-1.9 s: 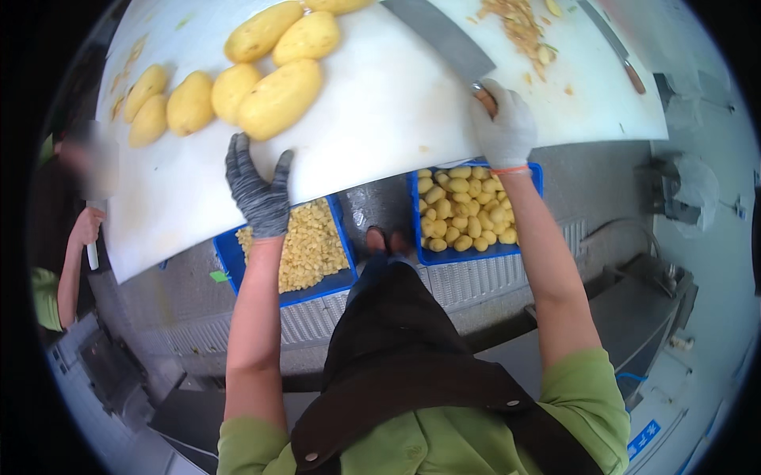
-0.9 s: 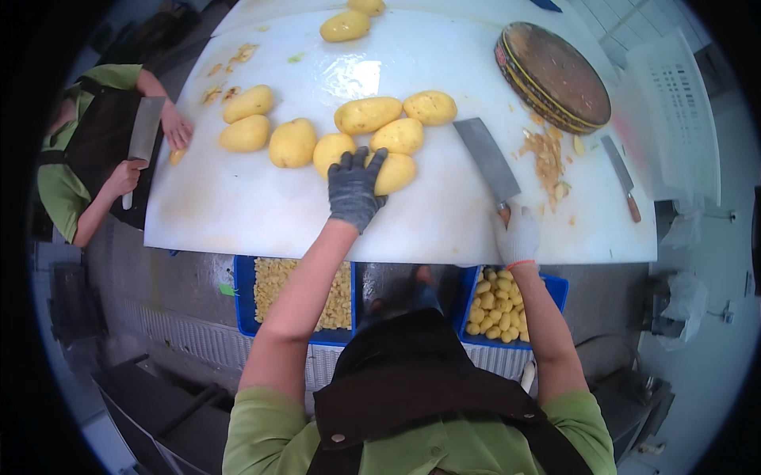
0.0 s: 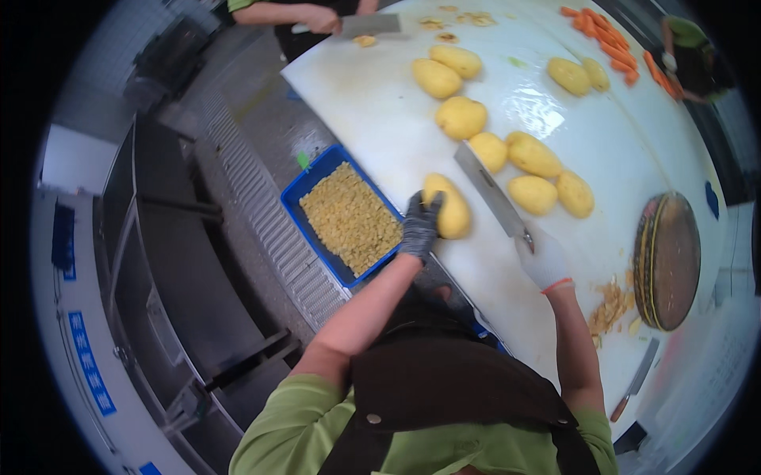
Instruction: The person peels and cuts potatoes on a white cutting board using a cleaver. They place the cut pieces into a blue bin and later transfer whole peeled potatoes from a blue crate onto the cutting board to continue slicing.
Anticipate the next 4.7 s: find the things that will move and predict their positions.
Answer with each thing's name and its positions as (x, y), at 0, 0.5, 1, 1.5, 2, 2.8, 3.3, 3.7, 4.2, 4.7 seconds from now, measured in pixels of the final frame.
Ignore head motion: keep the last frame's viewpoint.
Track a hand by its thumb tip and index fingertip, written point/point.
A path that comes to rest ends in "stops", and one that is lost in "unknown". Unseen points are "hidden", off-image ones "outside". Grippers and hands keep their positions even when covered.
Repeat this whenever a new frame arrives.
steel cleaver: (495, 199) (494, 197) (494, 231) (466, 201) (467, 198) (498, 216) (486, 214) (461, 190) (478, 200) (485, 208)
large long peeled potato: (446, 207) (459, 210) (453, 211) (455, 210) (457, 210) (463, 202) (462, 202) (458, 200) (469, 209) (474, 214)
rounded potato end slice: hidden hidden hidden (480, 209) (485, 204) (508, 205) stops
left hand: (439, 198)/(424, 188) (457, 223)/(452, 203) (458, 232)/(449, 214) (464, 233)/(453, 215) (473, 246)/(456, 213) (455, 212)/(455, 188) (458, 216)/(452, 195) (464, 222)/(449, 192) (474, 234)/(461, 202) (481, 242)/(475, 211)
right hand: (521, 241)/(525, 229) (521, 233)/(522, 224) (525, 276)/(530, 274) (490, 246)/(496, 246) (483, 246)/(486, 235) (518, 257)/(520, 257) (506, 255)/(514, 258) (480, 238)/(487, 240) (486, 251)/(496, 246) (504, 264)/(506, 264)

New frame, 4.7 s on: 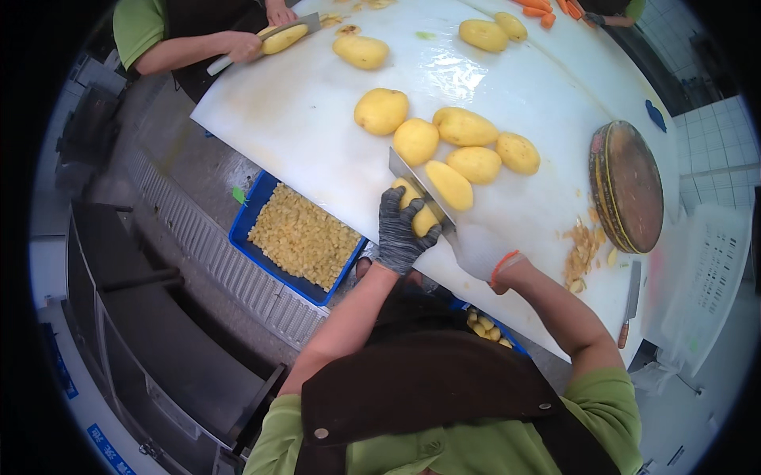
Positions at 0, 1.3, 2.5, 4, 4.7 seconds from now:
steel cleaver: (427, 196) (415, 206) (428, 210) (382, 216) (412, 183)
large long peeled potato: (417, 207) (417, 214) (380, 207) (382, 209) (363, 185)
left hand: (433, 229)/(418, 202) (414, 225)/(401, 214) (361, 218)/(356, 186) (369, 229)/(367, 218) (370, 205)/(348, 169)
right hand: (463, 246)/(465, 244) (440, 250)/(446, 243) (457, 242)/(460, 230) (420, 237)/(430, 232) (438, 221)/(444, 214)

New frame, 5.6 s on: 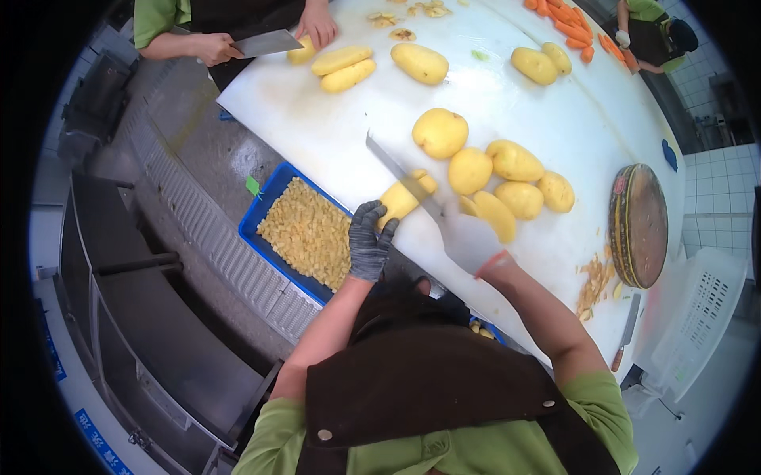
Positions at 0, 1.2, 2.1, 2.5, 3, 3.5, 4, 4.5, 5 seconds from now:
steel cleaver: (411, 183) (422, 185) (484, 185) (449, 193) (392, 164) (337, 214) (388, 230) (529, 235) (475, 242)
large long peeled potato: (404, 197) (406, 192) (405, 179) (367, 173) (357, 172) (306, 209) hidden hidden hidden
thick flat potato slice: (471, 209) (471, 209) (471, 209) (471, 209) (471, 209) (471, 209) (471, 209) (478, 230) (448, 236)
left hand: (394, 225)/(382, 210) (379, 212)/(367, 197) (431, 190)/(435, 169) (429, 239)/(438, 227) (412, 207)/(415, 191) (304, 212)/(292, 196) (350, 191)/(341, 174) (460, 232)/(476, 223) (437, 245)/(433, 238)
right hand: (443, 223)/(447, 216) (451, 226)/(457, 222) (496, 231)/(499, 225) (470, 246)/(475, 240) (427, 205)/(431, 196) (370, 249)/(379, 237) (417, 267)/(416, 257) (532, 276)/(528, 276) (504, 278)/(507, 272)

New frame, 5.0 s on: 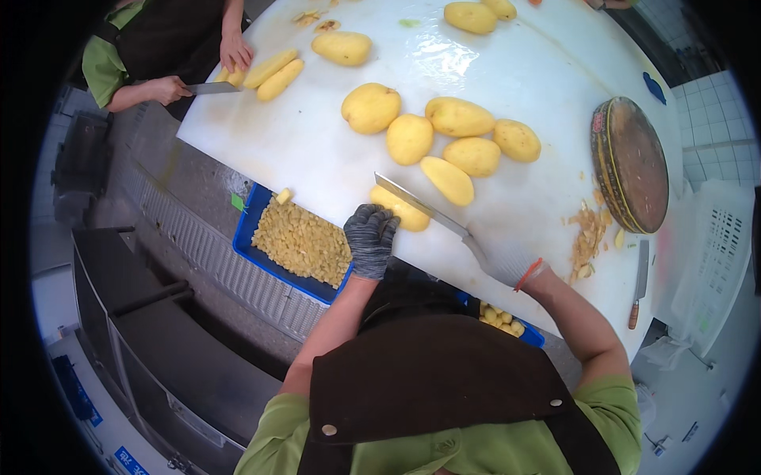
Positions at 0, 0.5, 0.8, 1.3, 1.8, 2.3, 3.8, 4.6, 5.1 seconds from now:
steel cleaver: (429, 210) (412, 207) (414, 198) (393, 212) (395, 201) (469, 220) (401, 183) (379, 200) (378, 187)
thick flat potato slice: (401, 209) (399, 209) (399, 207) (400, 204) (403, 203) (414, 218) (377, 193) (375, 187) (363, 193)
left hand: (395, 221)/(388, 215) (394, 223)/(390, 218) (394, 223)/(389, 218) (394, 228)/(388, 224) (398, 234)/(398, 216) (412, 244)/(403, 200) (366, 216)/(359, 205) (365, 219)/(356, 211) (389, 203)/(365, 172)
right hand: (468, 243)/(472, 236) (452, 235)/(459, 233) (451, 228)/(458, 223) (438, 247)/(437, 236) (432, 238)/(434, 228) (492, 262)/(497, 261) (431, 220)/(439, 215) (415, 233)/(425, 228) (408, 229)/(412, 221)

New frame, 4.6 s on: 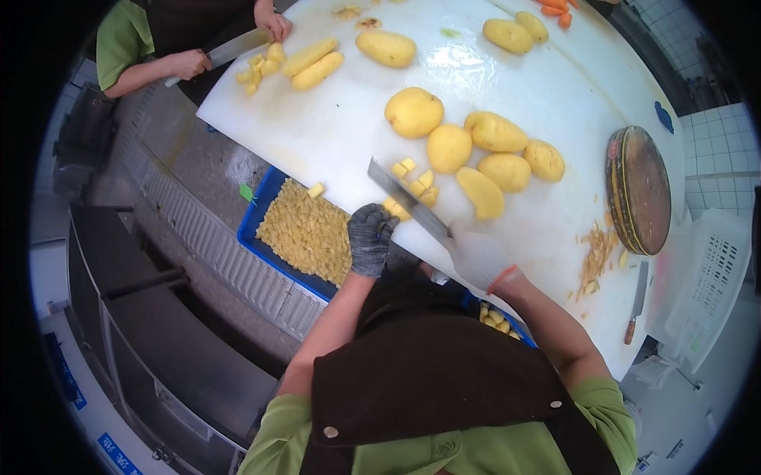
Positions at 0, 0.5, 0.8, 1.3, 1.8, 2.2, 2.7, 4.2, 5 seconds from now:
steel cleaver: (414, 204) (413, 191) (355, 207) (484, 266) (478, 240) (444, 215) (434, 199) (441, 191) (416, 203)
rounded potato end slice: (480, 192) (480, 192) (480, 192) (482, 199) (416, 206) (415, 205) (414, 201) (400, 201) (407, 199)
left hand: (393, 222)/(385, 213) (418, 208)/(398, 175) (320, 199)/(305, 180) (465, 192)/(475, 175) (394, 229)/(397, 216) (406, 220)/(400, 213) (407, 225)/(404, 216) (380, 221)/(372, 203) (388, 222)/(384, 216)
right hand: (447, 240)/(455, 236) (440, 236)/(443, 229) (391, 250)/(398, 240) (502, 306)/(505, 300) (501, 278)/(504, 273) (479, 252)/(486, 247) (462, 231)/(468, 226) (469, 233)/(474, 225) (447, 249)/(454, 240)

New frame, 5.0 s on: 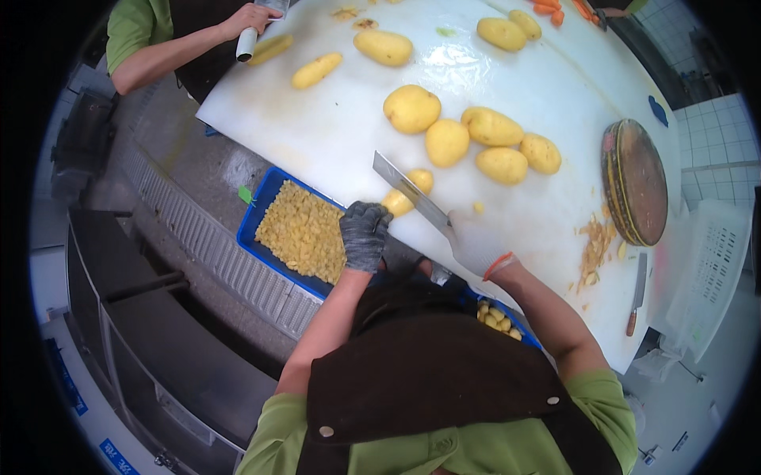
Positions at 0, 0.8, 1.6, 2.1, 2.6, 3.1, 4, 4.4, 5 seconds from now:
steel cleaver: (416, 197) (346, 210) (489, 232) (450, 197) (423, 188) (418, 179) (428, 213) (380, 172) (387, 173)
rounded potato end slice: (407, 194) (315, 206) hidden hidden hidden hidden hidden hidden hidden
plump round peeled potato: (413, 108) (413, 108) (399, 160) (408, 195) (406, 195) (415, 199) (399, 207) (377, 187) (380, 184)
left hand: (388, 217)/(385, 212) (330, 212)/(301, 191) (385, 191)/(373, 152) (405, 202)/(389, 187) (408, 205)/(386, 192) (423, 209)/(400, 190) (394, 209)/(381, 198) (371, 183)/(357, 174) (381, 192)/(352, 173)
right hand: (448, 241)/(455, 233) (381, 248)/(388, 238) (509, 269)/(510, 266) (480, 237)/(484, 236) (457, 227)/(464, 225) (445, 222)/(449, 217) (463, 252)/(472, 247) (421, 213)/(427, 207) (421, 209)/(430, 205)

